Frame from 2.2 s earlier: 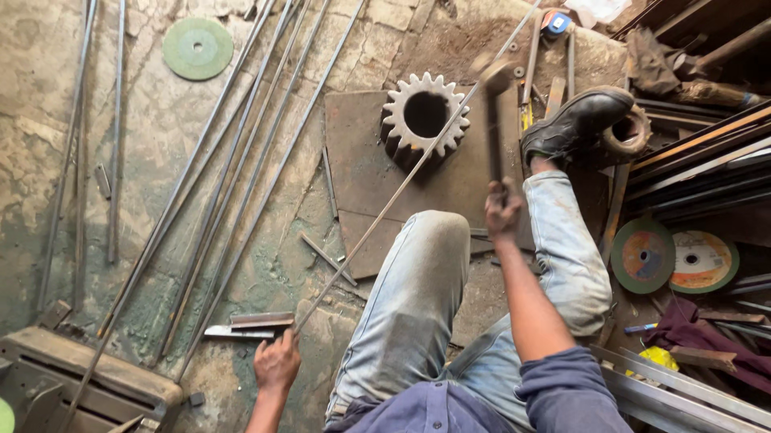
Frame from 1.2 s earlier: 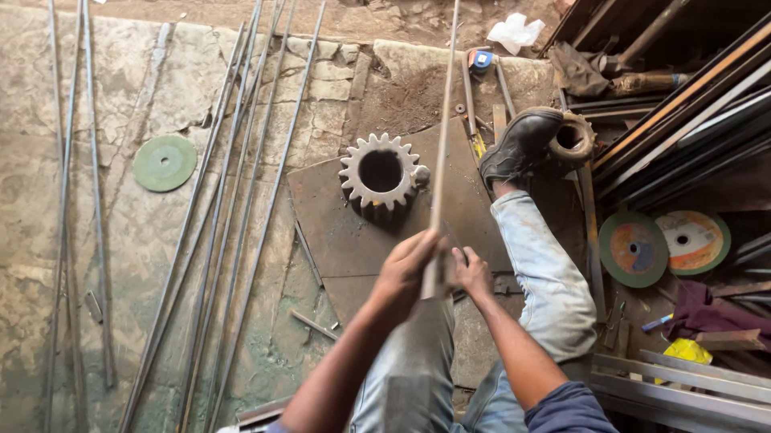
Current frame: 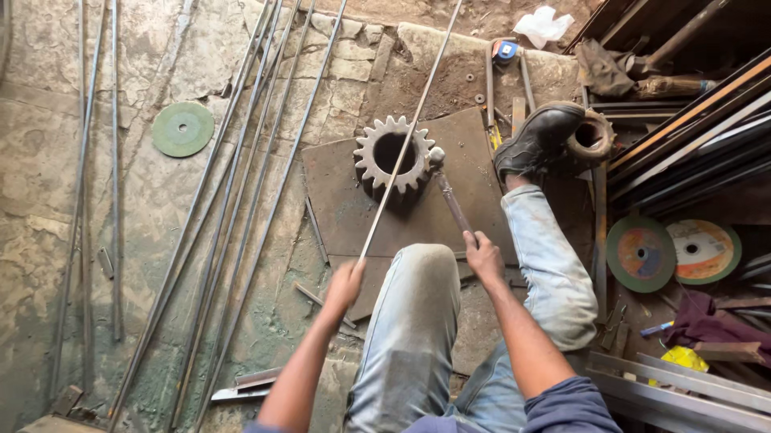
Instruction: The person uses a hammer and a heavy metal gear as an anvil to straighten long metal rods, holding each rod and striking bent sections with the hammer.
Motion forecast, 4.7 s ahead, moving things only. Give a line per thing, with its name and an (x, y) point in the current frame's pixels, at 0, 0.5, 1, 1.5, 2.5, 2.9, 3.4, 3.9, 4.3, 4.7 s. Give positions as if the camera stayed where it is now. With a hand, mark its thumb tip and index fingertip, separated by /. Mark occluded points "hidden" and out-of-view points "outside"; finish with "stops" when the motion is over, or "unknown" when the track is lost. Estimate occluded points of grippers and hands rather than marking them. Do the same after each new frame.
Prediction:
metal-handled hammer: (451, 198) (449, 192) (467, 166) (437, 156) (435, 204) (450, 228) (454, 241) (465, 241) (464, 247) (459, 232)
long square metal rod: (410, 135) (393, 138) (404, 145) (399, 161) (413, 111) (417, 110) (455, 133) (469, 139) (481, 140) (489, 148)
left hand: (361, 260)/(357, 275) (351, 245)/(345, 259) (361, 244)/(359, 245) (352, 280)/(352, 281) (380, 226)/(376, 215) (365, 248)/(363, 256) (420, 262)/(442, 221) (432, 274)/(460, 224) (455, 286)/(480, 222) (469, 297)/(491, 226)
right hand: (467, 229)/(472, 235) (463, 227)/(467, 241) (471, 216)/(470, 225) (451, 198)/(454, 214) (454, 232)/(462, 240) (462, 251)/(470, 265) (456, 257)/(467, 271) (461, 252)/(465, 267) (461, 264)/(460, 268) (468, 253)/(464, 265)

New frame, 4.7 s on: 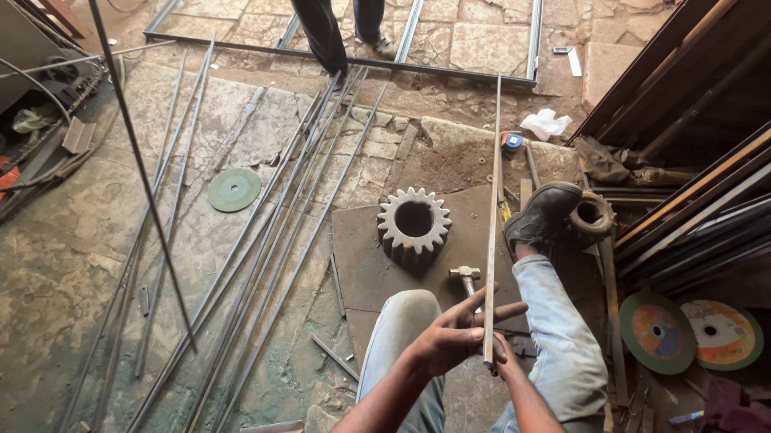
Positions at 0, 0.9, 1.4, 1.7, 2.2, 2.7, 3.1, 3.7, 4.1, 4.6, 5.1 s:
metal-handled hammer: (475, 303) (472, 302) (470, 308) (469, 303) (479, 285) (483, 292) (491, 257) (470, 227) (453, 244) (461, 289) (475, 315)
long square metal rod: (494, 210) (532, 182) (542, 188) (523, 192) (445, 214) (456, 209) (442, 214) (438, 201) (440, 199) (440, 190) (467, 191)
left hand: (477, 331)/(498, 278) (539, 236)/(563, 261) (553, 212)/(574, 252) (514, 229)/(547, 261) (388, 322)/(381, 336) (383, 334)/(379, 348) (391, 313)/(393, 323) (406, 274)/(403, 286) (413, 260)/(411, 272) (402, 277)/(399, 289) (451, 270)/(458, 274)
right hand: (483, 324)/(479, 337) (483, 327)/(481, 337) (479, 329)/(480, 341) (473, 331)/(475, 343) (480, 319)/(483, 333) (478, 334)/(481, 346) (493, 297)/(487, 307) (474, 261)/(473, 274) (461, 269)/(465, 284) (473, 321)/(471, 337) (468, 341)/(473, 330)

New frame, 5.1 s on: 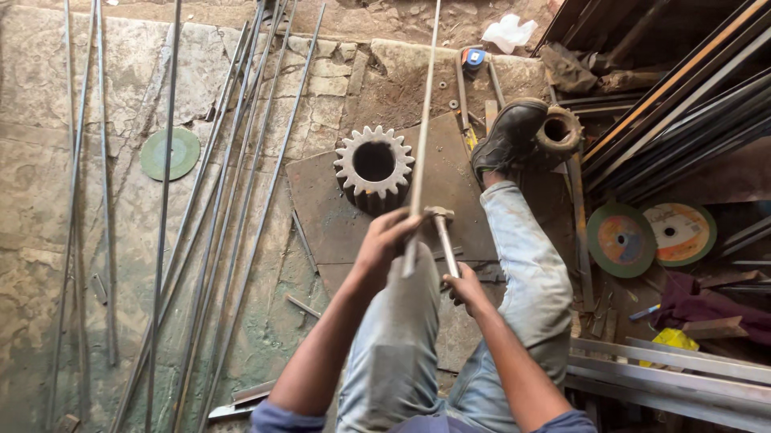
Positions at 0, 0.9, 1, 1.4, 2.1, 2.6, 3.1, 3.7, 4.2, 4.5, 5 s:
metal-handled hammer: (448, 250) (450, 230) (450, 228) (435, 217) (450, 239) (447, 163) (439, 148) (434, 200) (448, 226) (451, 241) (450, 229)
long square metal rod: (424, 130) (534, 101) (538, 105) (495, 107) (397, 148) (401, 145) (404, 133) (398, 73) (408, 93) (441, 77) (504, 70)
left hand: (415, 219)/(423, 221) (539, 137)/(566, 161) (538, 131)/(565, 159) (482, 155)/(515, 171) (367, 260)/(371, 271) (375, 232)/(377, 244) (384, 198)/(385, 211) (373, 188)/(375, 200) (396, 205)/(398, 219) (446, 170)/(457, 182) (510, 117)/(537, 131)
right hand: (443, 276)/(448, 265) (473, 261)/(474, 255) (472, 261)/(473, 256) (471, 264)/(471, 259) (456, 254)/(449, 275) (448, 209)/(452, 198) (447, 185)/(452, 170) (442, 225)/(450, 216) (440, 245)/(444, 245) (440, 249)/(444, 246) (448, 259)/(451, 255)

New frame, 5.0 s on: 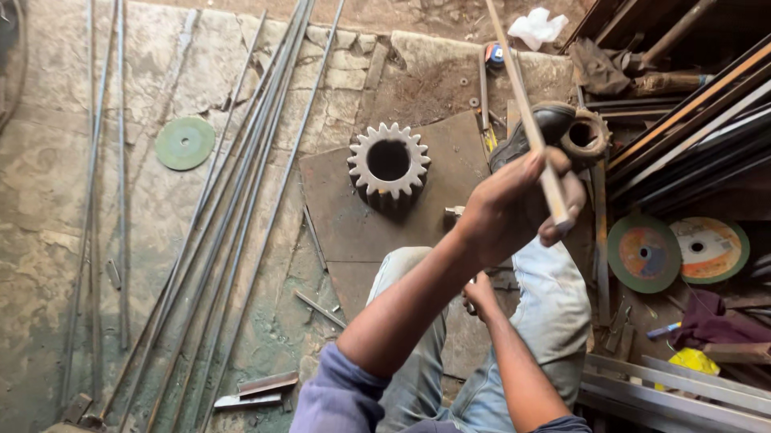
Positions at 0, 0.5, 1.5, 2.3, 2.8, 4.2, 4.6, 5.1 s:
metal-handled hammer: (464, 247) (467, 261) (480, 197) (440, 160) (451, 227) (443, 231) (448, 225) (447, 224)
long square metal rod: (525, 108) (527, 98) (412, 155) (399, 173) (404, 144) (490, 125) (498, 125) (511, 111)
left hand: (530, 158)/(559, 175) (525, 126)/(556, 148) (368, 280)/(364, 282) (336, 357)/(333, 357) (359, 294)/(354, 292) (485, 239)/(514, 194) (496, 235)/(525, 196) (510, 214)/(551, 199)
right hand: (461, 278)/(464, 273) (459, 276)/(465, 270) (479, 239)/(482, 254) (447, 198)/(449, 201) (458, 253)/(457, 270) (455, 267)/(457, 285) (452, 268)/(456, 282) (450, 268)/(453, 276)

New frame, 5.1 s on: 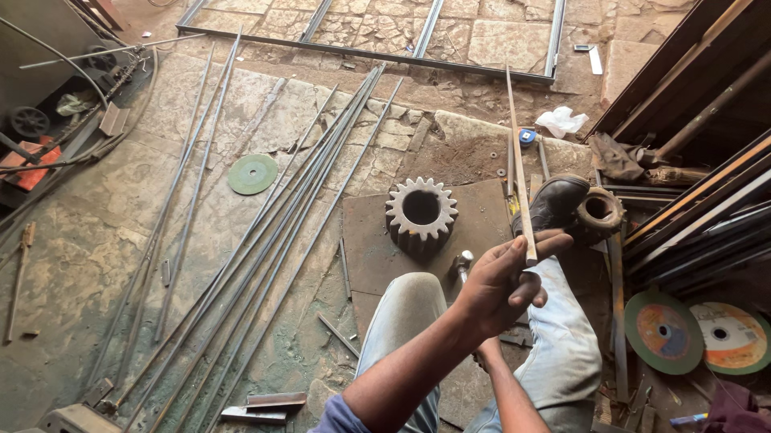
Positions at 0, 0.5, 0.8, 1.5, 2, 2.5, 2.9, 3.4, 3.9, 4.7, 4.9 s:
metal-handled hammer: (465, 279) (465, 288) (467, 288) (467, 302) (471, 313) (471, 309) (472, 315) (485, 297) (465, 246) (472, 273) (471, 284)
long square metal rod: (519, 162) (520, 166) (521, 165) (532, 158) (457, 188) (422, 239) (468, 179) (408, 269) (389, 300) (359, 340) (341, 323)
left hand: (515, 239)/(550, 234) (520, 240)/(544, 256) (520, 238)/(544, 255) (547, 222)/(579, 238) (429, 266)/(435, 281) (338, 392)/(333, 415) (411, 275)/(401, 284) (399, 285)/(393, 290) (370, 328)/(364, 331) (337, 379)/(333, 380) (341, 326)/(342, 333)
right hand: (463, 321)/(465, 330) (466, 321)/(467, 335) (464, 323)/(469, 341) (464, 335)/(464, 345) (471, 345)/(471, 347) (473, 344)/(474, 345) (473, 353)/(476, 356) (484, 321)/(485, 332) (474, 267)/(481, 264) (482, 300)/(487, 300) (483, 312)/(488, 311)

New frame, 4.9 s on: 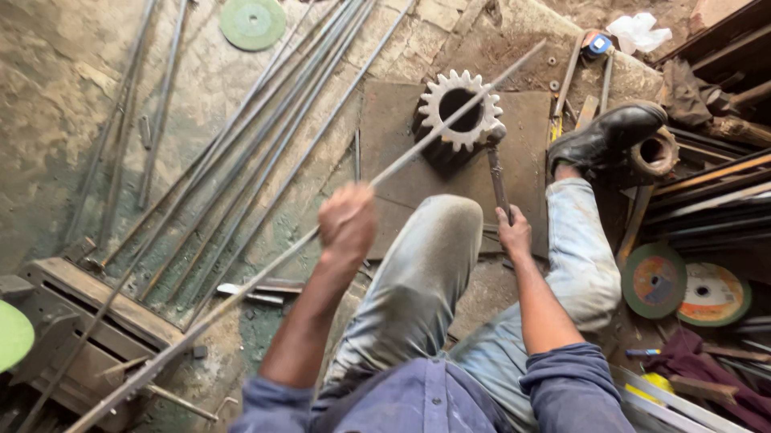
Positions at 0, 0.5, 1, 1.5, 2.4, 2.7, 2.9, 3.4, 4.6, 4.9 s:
metal-handled hammer: (496, 178) (495, 168) (499, 187) (525, 162) (491, 147) (494, 164) (502, 165) (503, 165) (492, 165) (494, 163)
long square metal rod: (361, 192) (506, 213) (400, 190) (356, 231) (345, 259) (401, 189) (469, 107) (509, 76) (740, 66) (723, 62)
left hand: (362, 195)/(361, 202) (498, 168)/(490, 154) (445, 156)/(439, 146) (322, 261)/(319, 260) (272, 342)/(265, 348) (299, 295)/(291, 304) (382, 215)/(375, 203) (446, 170)/(438, 180) (728, 62)/(742, 91) (707, 61)/(733, 89)
right hand: (500, 208)/(504, 208) (500, 206)/(501, 211) (498, 206)/(496, 221) (527, 192)/(513, 208) (503, 168)/(499, 187) (498, 188)/(496, 204) (506, 194)/(497, 209) (509, 194)/(501, 211) (490, 214)/(496, 213) (491, 214)/(495, 216)

